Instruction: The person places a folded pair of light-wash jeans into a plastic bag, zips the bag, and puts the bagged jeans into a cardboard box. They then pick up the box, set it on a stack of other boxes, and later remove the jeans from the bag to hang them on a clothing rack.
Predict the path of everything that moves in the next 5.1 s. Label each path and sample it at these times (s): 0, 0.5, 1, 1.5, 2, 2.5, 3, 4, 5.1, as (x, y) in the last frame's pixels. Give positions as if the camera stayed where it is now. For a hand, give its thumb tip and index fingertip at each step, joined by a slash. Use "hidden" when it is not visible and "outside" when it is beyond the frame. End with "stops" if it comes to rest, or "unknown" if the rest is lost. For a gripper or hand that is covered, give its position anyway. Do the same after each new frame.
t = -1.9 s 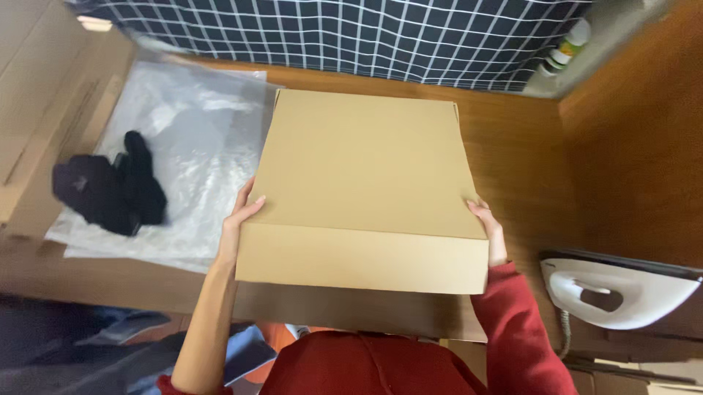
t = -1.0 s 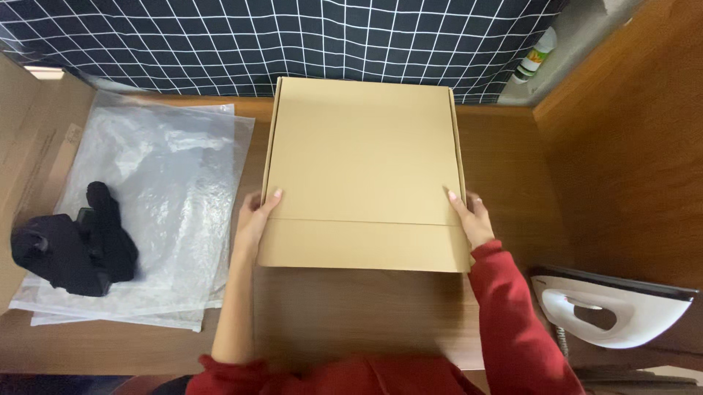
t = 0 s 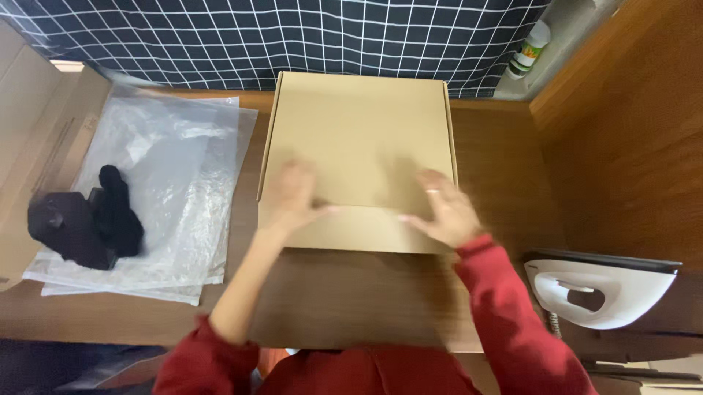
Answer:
brown cardboard mailer box: (358, 157) (360, 146) (358, 149) (360, 165) (364, 233) (363, 313) (421, 321) outside outside
left hand: (335, 211)/(315, 174) (359, 222)/(362, 174) (291, 156)/(280, 164) (284, 192)/(282, 192) (260, 307)/(265, 290) outside outside outside outside/(676, 379)
right hand: (402, 217)/(415, 173) (369, 220)/(364, 177) (444, 174)/(468, 169) (452, 195)/(455, 182) (469, 310)/(474, 289) outside outside outside outside

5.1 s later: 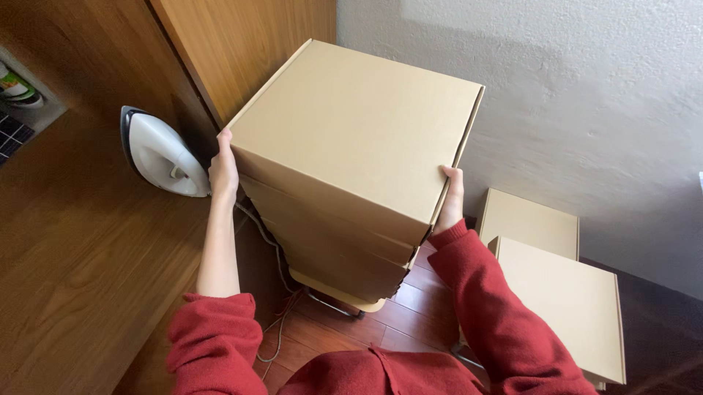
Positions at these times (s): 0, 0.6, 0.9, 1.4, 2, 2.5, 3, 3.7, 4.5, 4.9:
left hand: (229, 126)/(228, 152) (223, 138)/(225, 153) (224, 164)/(222, 168) (239, 230)/(237, 223) outside outside outside outside outside outside
right hand: (436, 164)/(430, 163) (445, 171)/(452, 163) (439, 176)/(466, 158) (471, 208)/(486, 176) (359, 305)/(356, 281) (194, 312)/(182, 302) (107, 318)/(95, 313) (75, 291)/(62, 282) (8, 300)/(7, 273) (10, 300)/(8, 273)

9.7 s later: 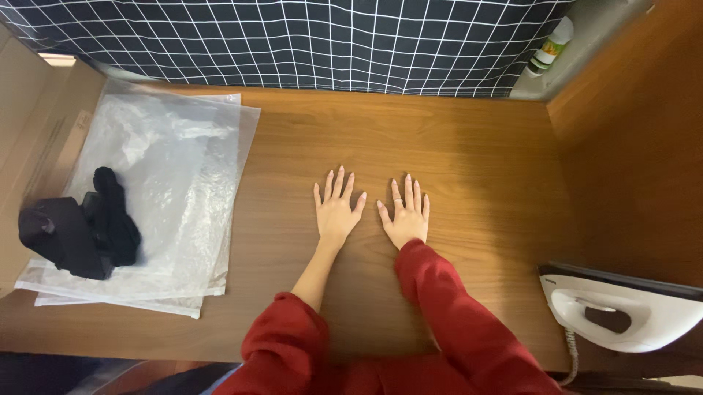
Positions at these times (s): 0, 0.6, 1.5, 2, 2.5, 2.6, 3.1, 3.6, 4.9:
brown cardboard mailer box: hidden hidden outside outside outside outside (648, 384) outside (349, 271)
left hand: (364, 196)/(353, 175) (365, 196)/(354, 175) (336, 314)/(339, 296) outside outside/(700, 375) outside outside/(683, 390) outside outside
right hand: (378, 204)/(393, 182) (379, 204)/(394, 182) outside/(527, 371) outside outside outside outside outside (500, 357)/(473, 337)

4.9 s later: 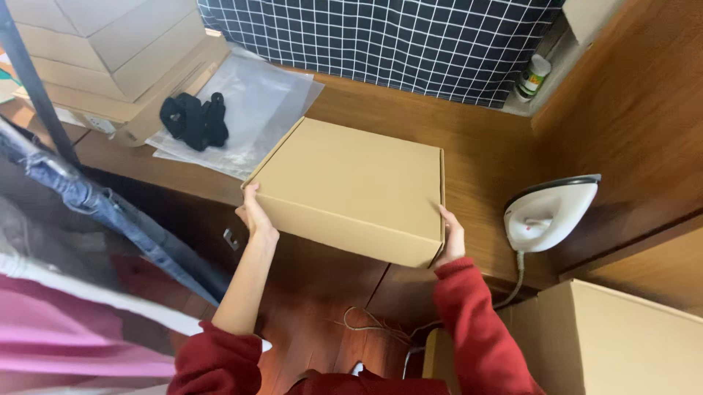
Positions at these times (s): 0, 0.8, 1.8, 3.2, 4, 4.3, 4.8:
brown cardboard mailer box: (351, 187) (377, 173) (377, 139) (383, 131) stops
left hand: (261, 178)/(253, 197) (288, 168)/(293, 185) (281, 48)/(295, 59) (325, 127)/(328, 130) (357, 168)/(325, 173) (331, 151)/(331, 163) (318, 146)/(326, 150)
right hand: (439, 204)/(426, 208) (450, 211)/(460, 230) (485, 73)/(501, 91) (457, 133)/(451, 131) (400, 199)/(442, 198) (418, 180)/(432, 194) (439, 170)/(424, 178)

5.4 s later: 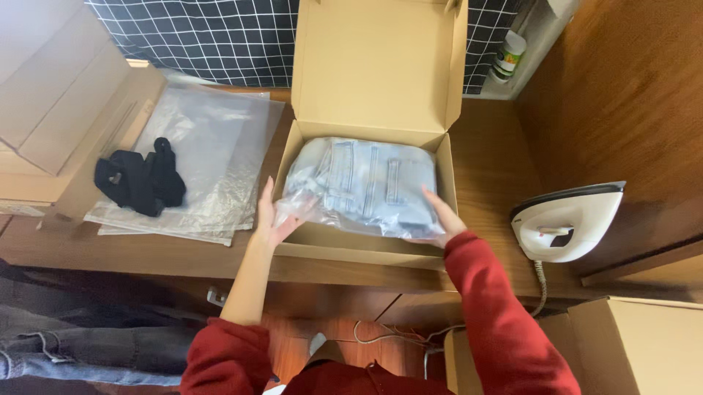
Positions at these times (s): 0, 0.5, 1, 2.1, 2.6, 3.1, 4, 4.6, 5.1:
clear plastic zip bag: (360, 189) (366, 195) (345, 188) (363, 201) (362, 214) (353, 221) (343, 217) (346, 210) (354, 210)
folded light-wash jeans: (362, 182) (371, 187) (348, 164) (358, 185) stops
left hand: (270, 174)/(303, 185) (311, 186)/(311, 183) (287, 167)/(296, 169) (315, 210)/(315, 218) (261, 232)/(269, 242) (246, 262)/(253, 289) (253, 263)/(247, 284) (245, 239)/(236, 258) (327, 237)/(323, 235)
right hand: (414, 184)/(413, 189) (424, 209)/(424, 209) (406, 169)/(419, 142) (419, 209)/(418, 199) (440, 224)/(442, 216) (466, 281)/(427, 270) (269, 264)/(272, 288) (464, 275)/(468, 298) (455, 248)/(435, 263)

